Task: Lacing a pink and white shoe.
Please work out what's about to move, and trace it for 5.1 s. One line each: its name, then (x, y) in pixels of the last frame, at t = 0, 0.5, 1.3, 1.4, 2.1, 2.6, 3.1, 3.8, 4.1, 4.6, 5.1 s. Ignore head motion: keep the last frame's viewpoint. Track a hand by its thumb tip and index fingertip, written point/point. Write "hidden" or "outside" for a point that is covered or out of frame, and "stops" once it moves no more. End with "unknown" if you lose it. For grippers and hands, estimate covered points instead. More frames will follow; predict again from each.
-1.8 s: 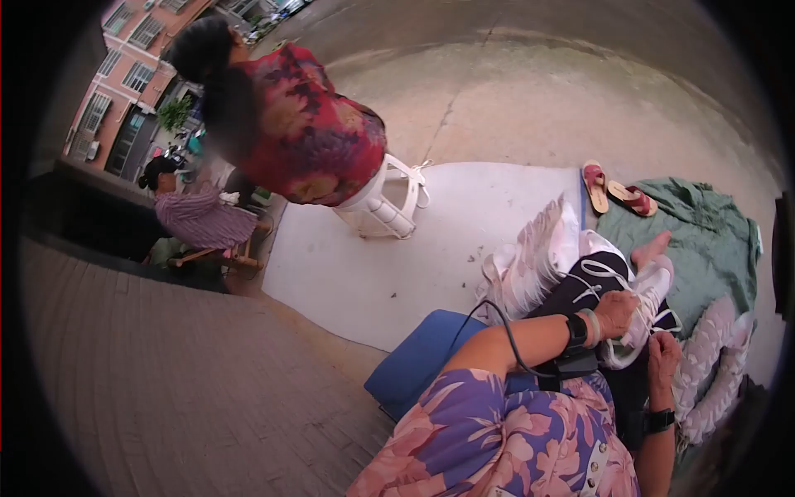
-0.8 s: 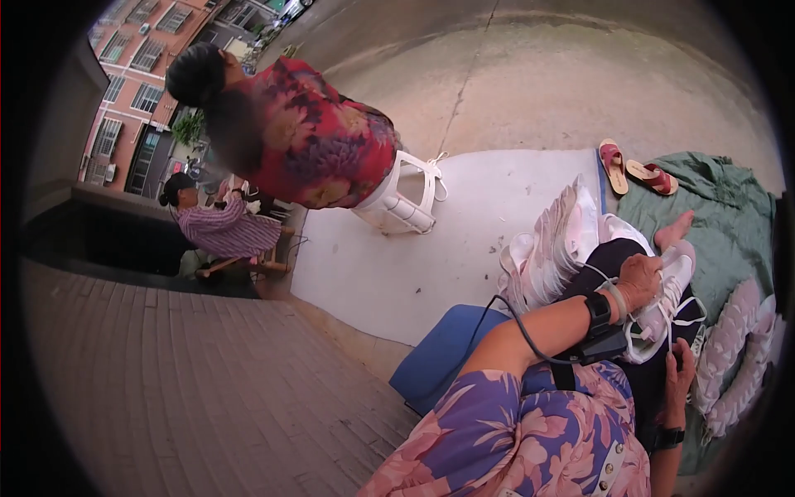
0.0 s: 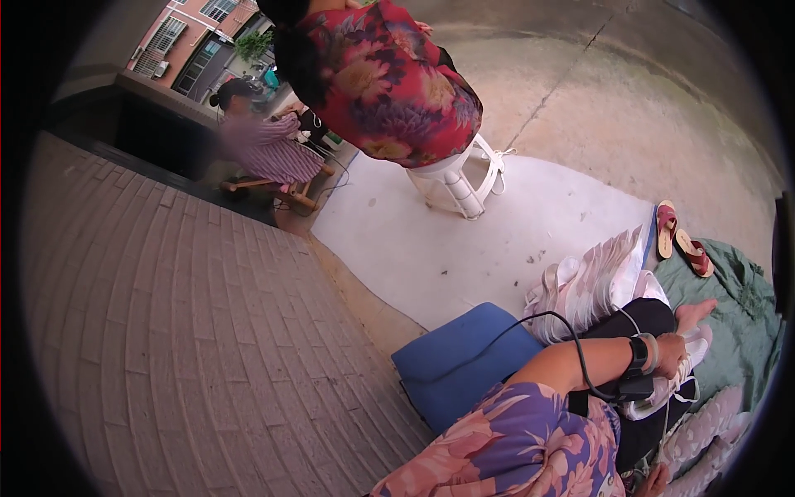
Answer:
pink and white shoe upper: (672, 373) (673, 371) (677, 364) (677, 364) (675, 372) (682, 351) (673, 368) (672, 353) (671, 363) (674, 359) (667, 367)
white shoelace: (678, 383) (676, 383) (680, 374) (681, 372) (677, 379) (687, 373) (673, 378) (672, 364) (676, 383) (681, 375) (659, 364)
left hand: (666, 375)/(667, 368) (665, 372)/(670, 365) (664, 370)/(671, 359) (664, 371)/(671, 356) (662, 371)/(668, 361) (668, 406)/(675, 397) (655, 380)/(668, 376) (653, 378)/(661, 373) (666, 390)/(667, 383) (671, 376)/(673, 369) (618, 310)/(616, 305)
right hand: (650, 472)/(662, 465) (667, 423)/(669, 419) (668, 398)/(681, 388) (667, 400)/(680, 390) (667, 399)/(683, 391) (665, 397)/(682, 387) (652, 393)/(672, 386) (654, 386)/(670, 379) (662, 398)/(667, 391) (670, 397)/(676, 384) (670, 398)/(674, 387)

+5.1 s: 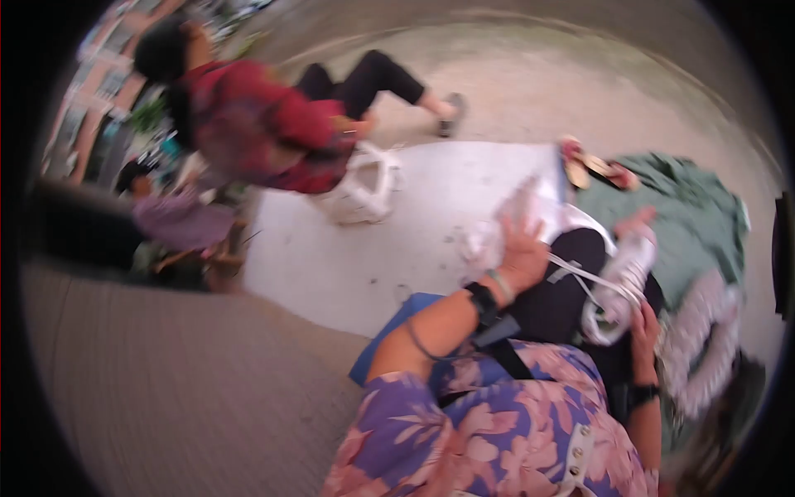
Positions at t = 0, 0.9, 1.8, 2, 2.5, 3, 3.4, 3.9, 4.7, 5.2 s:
white shoelace: (609, 285) (628, 286) (623, 284) (620, 283) (622, 282) (618, 283) (620, 291) (618, 279) (629, 289) (620, 285)
left hand: (541, 253)/(538, 249) (597, 280)/(596, 272) (605, 256)/(603, 254) (601, 264)/(591, 259) (569, 264)/(564, 265) (548, 274)/(543, 278) (562, 267)/(567, 267) (569, 241)/(568, 237) (554, 257)/(547, 267) (598, 286)/(593, 293)
right hand: (637, 310)/(636, 299) (652, 295)/(644, 301) (640, 297)/(638, 296) (644, 296)/(641, 296) (635, 296)/(633, 295) (624, 300)/(628, 302) (624, 322)/(628, 315) (663, 345)/(663, 342) (666, 372)/(662, 387) (629, 316)/(624, 321)

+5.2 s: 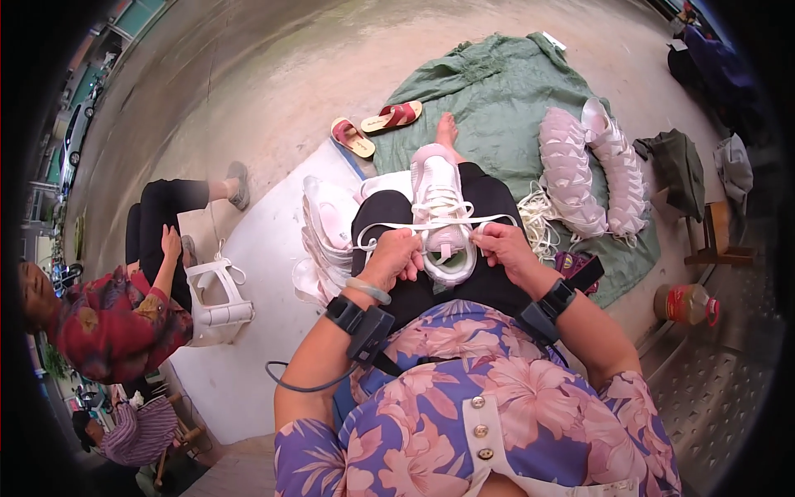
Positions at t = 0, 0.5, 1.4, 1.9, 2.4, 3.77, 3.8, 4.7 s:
left hand: (421, 241)/(422, 249) (410, 221)/(403, 235) (410, 221)/(408, 218) (414, 223)/(409, 215) (410, 212)/(400, 208) (407, 220)/(405, 218) (414, 223)/(413, 220) (454, 231)/(457, 240)
right hand: (475, 236)/(475, 243) (473, 216)/(473, 215) (471, 226)/(480, 228) (433, 244)/(430, 247) (432, 236)/(423, 232) (502, 256)/(505, 256) (499, 249)/(503, 248) (462, 230)/(466, 224)

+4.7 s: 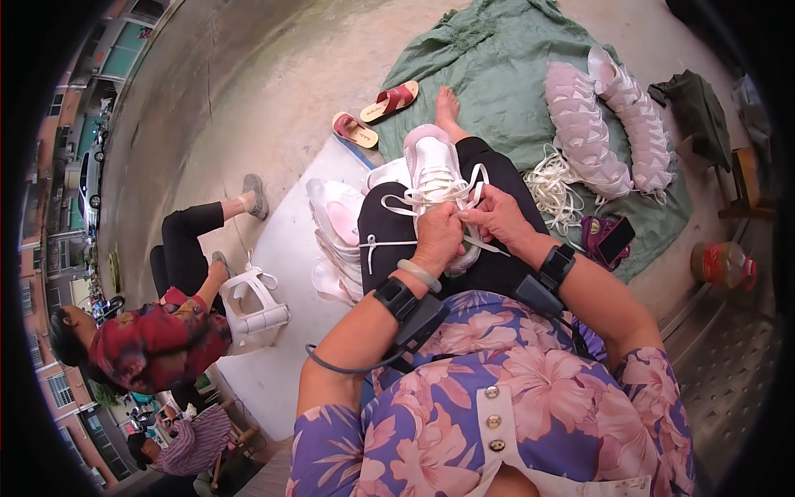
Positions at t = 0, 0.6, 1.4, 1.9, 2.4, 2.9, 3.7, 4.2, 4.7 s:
pink and white shoe upper: (440, 193) (440, 199) (440, 198) (441, 198) (443, 199) (439, 195) (455, 197) (438, 198) (423, 194)
pink and white shoe upper: (337, 214) (337, 214) (337, 214) (337, 214) (337, 214) (337, 214) (278, 228) (298, 229) (322, 216)
left hand: (457, 214)/(462, 223) (401, 261)/(403, 272) (316, 225)/(316, 226) (420, 206)/(420, 224) (390, 198)/(385, 204) (321, 230)/(321, 232) (279, 254)/(278, 260) (305, 229)/(310, 249) (322, 226)/(319, 208)
right hand: (464, 213)/(469, 205) (463, 228)/(479, 188) (494, 180)/(496, 171) (473, 221)/(483, 221) (472, 230)/(484, 219) (456, 245)/(450, 239) (491, 229)/(506, 225) (466, 227)/(482, 220) (362, 268)/(364, 267)

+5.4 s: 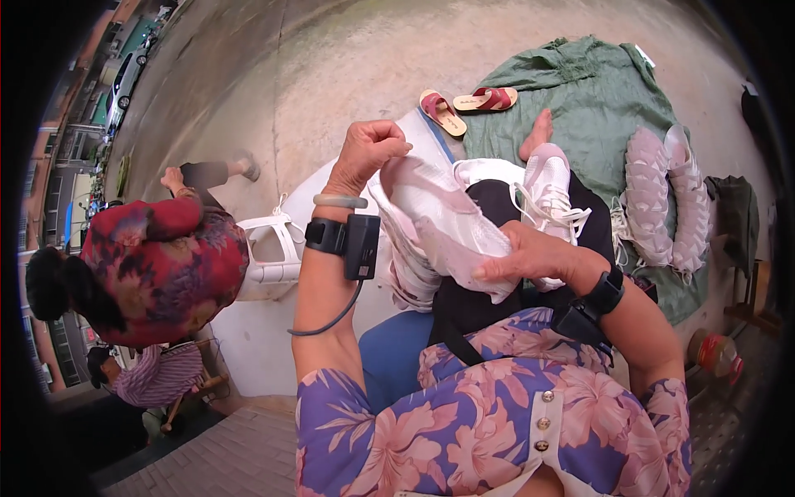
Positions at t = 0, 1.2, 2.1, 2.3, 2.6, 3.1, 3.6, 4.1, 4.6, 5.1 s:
pink and white shoe upper: (445, 224) (542, 245) (548, 231) (545, 228) (539, 220) (537, 219) (538, 230) (538, 223) (548, 224) (548, 224)
white shoelace: hidden hidden hidden hidden hidden hidden hidden hidden (607, 307) (563, 302)
left hand: (409, 147)/(404, 151) (497, 263)/(485, 261) (539, 237)/(518, 242) (538, 231)/(518, 231) (532, 229)/(514, 226) (523, 228)/(508, 225) (526, 247)/(511, 230) (523, 253)/(511, 237) (585, 300)/(605, 258) (493, 304)/(484, 310)
right hand: (478, 270)/(473, 268) (567, 306)/(546, 268) (580, 263)/(586, 245) (571, 259)/(578, 235) (561, 254)/(568, 234) (554, 256)/(563, 244) (611, 242)/(608, 240) (594, 242)/(596, 240) (607, 308)/(605, 299) (625, 300)/(623, 296)

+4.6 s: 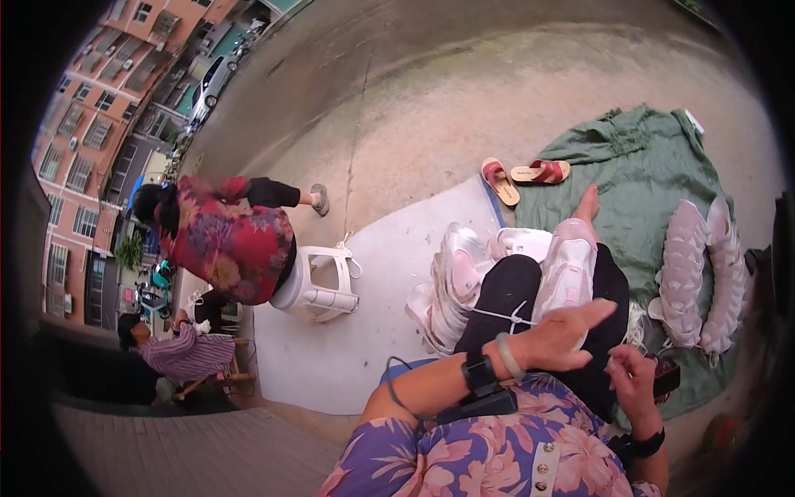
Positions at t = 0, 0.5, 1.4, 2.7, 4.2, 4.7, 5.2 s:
white shoelace: (615, 362) (573, 355) (575, 333) (580, 295) (598, 296) (585, 268) (574, 267)
left hand: (588, 347)/(610, 305) (500, 340)/(492, 346) (575, 339)/(568, 346) (576, 305)/(573, 309) (593, 300)/(587, 292) (564, 267)/(559, 251) (561, 268)/(558, 257)
right hand: (615, 363)/(614, 354) (642, 363)/(641, 359) (582, 322)/(586, 322) (580, 302)/(580, 295) (600, 293)/(597, 294) (592, 268)/(593, 266) (586, 272)/(585, 270)

